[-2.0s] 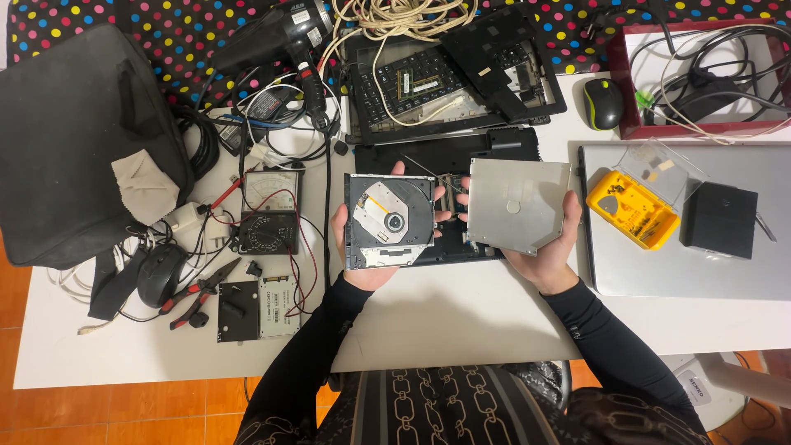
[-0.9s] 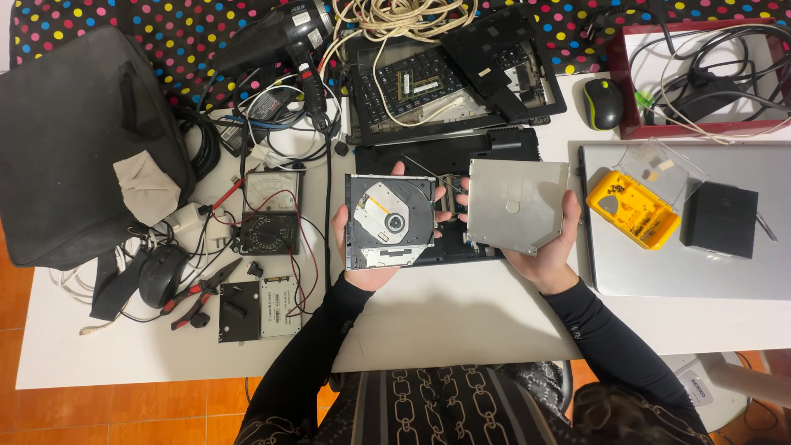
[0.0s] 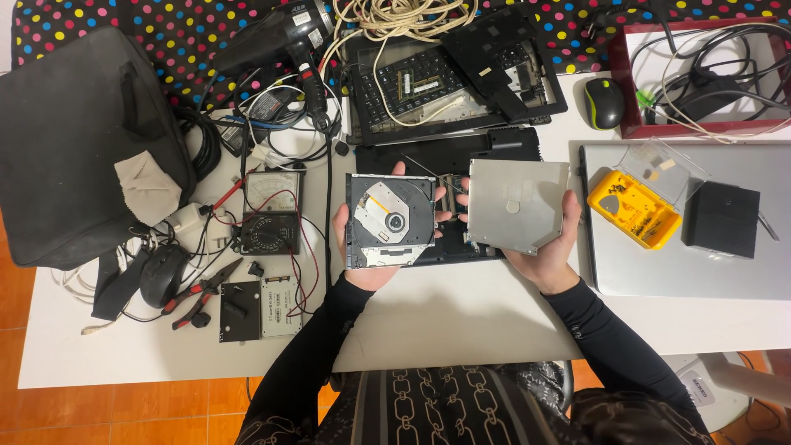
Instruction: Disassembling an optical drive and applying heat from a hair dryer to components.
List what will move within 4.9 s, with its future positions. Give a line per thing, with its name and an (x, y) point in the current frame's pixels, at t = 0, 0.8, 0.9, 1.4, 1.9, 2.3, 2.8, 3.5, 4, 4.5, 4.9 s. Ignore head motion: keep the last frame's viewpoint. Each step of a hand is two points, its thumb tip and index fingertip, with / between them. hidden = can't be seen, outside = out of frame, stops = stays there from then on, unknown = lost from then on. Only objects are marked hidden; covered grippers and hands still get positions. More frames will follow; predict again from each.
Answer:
right hand: (576, 186)/(486, 169) (576, 187)/(487, 169) (577, 186)/(488, 169) (576, 187)/(488, 170) (577, 187)/(489, 170) (577, 188)/(487, 170) (577, 187)/(488, 170) (578, 188)/(490, 170) (571, 180)/(485, 176) (568, 170)/(485, 162) (573, 167)/(486, 155)

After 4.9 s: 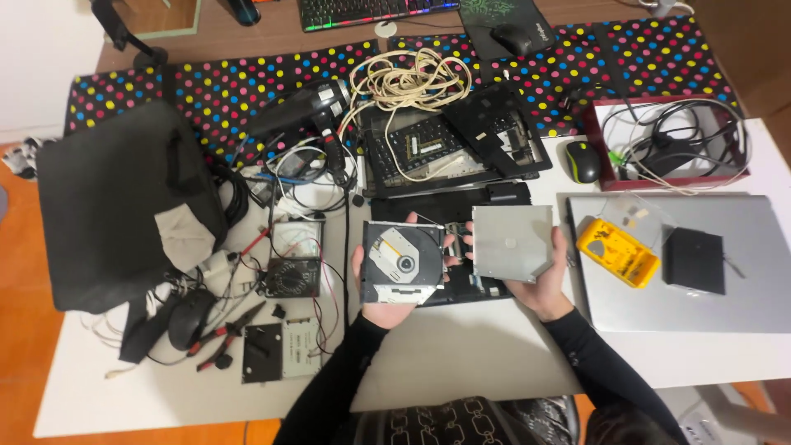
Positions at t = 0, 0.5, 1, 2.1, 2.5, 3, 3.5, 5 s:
right hand: (561, 221)/(487, 212) (556, 224)/(482, 218) (563, 227)/(488, 218) (570, 228)/(489, 215) (570, 226)/(489, 213) (574, 226)/(494, 211) (574, 225)/(494, 210) (580, 225)/(496, 210)

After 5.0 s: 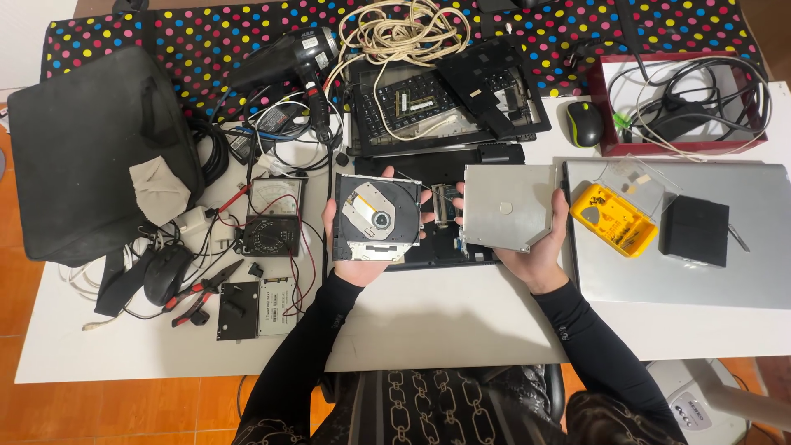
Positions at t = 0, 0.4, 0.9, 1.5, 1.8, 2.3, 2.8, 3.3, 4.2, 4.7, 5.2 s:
open optical drive mechanism: (378, 218) (359, 210) (365, 201) (364, 198) (365, 202) (369, 201) (373, 199) (374, 199) (378, 200) (379, 204) (390, 210)
silver metal drive cover: (508, 206) (524, 188) (517, 167) (517, 164) (515, 165) (516, 156) (516, 155) (513, 152) (466, 99) (434, 91) (418, 112)
left hand: (327, 194)/(392, 166) (310, 201)/(367, 163) (319, 201)/(357, 182) (320, 197)/(360, 177) (320, 195)/(364, 170) (324, 195)/(367, 173) (326, 194)/(368, 174) (328, 193)/(369, 175) (331, 194)/(371, 176) (331, 199)/(370, 181) (342, 199)/(383, 183)
right hand: (565, 185)/(481, 172) (579, 170)/(535, 153) (566, 162)/(546, 150) (563, 169)/(545, 156) (562, 171)/(542, 157) (560, 171)/(549, 174) (560, 170)/(547, 166) (557, 165)/(545, 162) (503, 104)/(489, 99) (460, 94)/(449, 96) (454, 150)/(443, 138)

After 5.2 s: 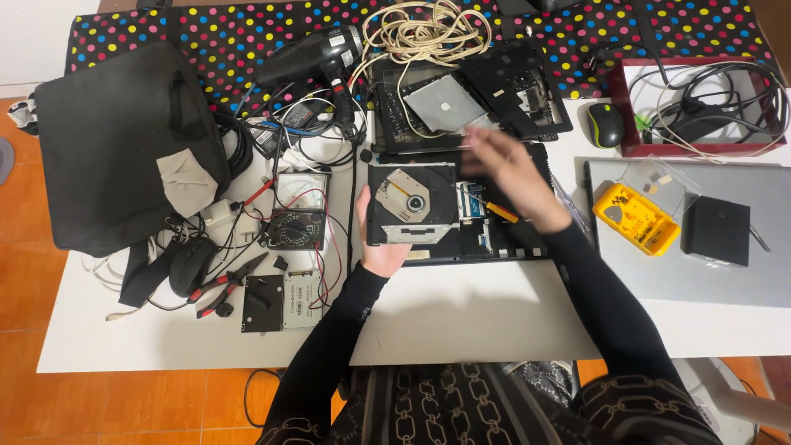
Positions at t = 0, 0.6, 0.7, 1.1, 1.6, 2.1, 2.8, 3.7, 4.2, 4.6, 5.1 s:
open optical drive mechanism: (412, 203) (452, 221) (452, 221) (445, 222) (452, 200) (446, 199) (448, 210) stops
left hand: (365, 192)/(405, 176) (411, 206)/(413, 235) (411, 207)/(414, 235) (406, 210)/(416, 230) (425, 246)/(432, 211) (421, 232)/(427, 218) (428, 239)/(433, 225) (434, 243)/(440, 226) (432, 243)/(437, 230) (432, 249)/(439, 227) (428, 251)/(437, 232)
right hand: (477, 144)/(464, 134) (491, 213)/(479, 201) (490, 213)/(478, 199) (488, 213)/(473, 204) (494, 209)/(482, 201) (487, 213)/(479, 197) (447, 264)/(494, 175) (450, 269)/(488, 183) stops

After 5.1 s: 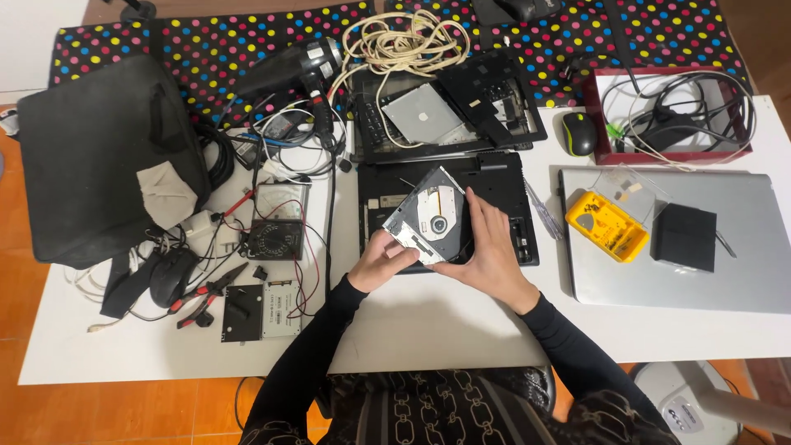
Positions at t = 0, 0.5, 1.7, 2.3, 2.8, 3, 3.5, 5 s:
left hand: (415, 255)/(425, 236) (408, 238)/(415, 220) (405, 228)/(417, 214) (398, 224)/(406, 235) (396, 221)/(409, 214) (393, 218)/(397, 211) (392, 218)/(400, 205) (391, 222)/(410, 207)
right hand: (433, 269)/(471, 189) (433, 272)/(489, 189) (480, 219)/(465, 212) (475, 224)/(464, 211) (475, 230)/(464, 209) stops

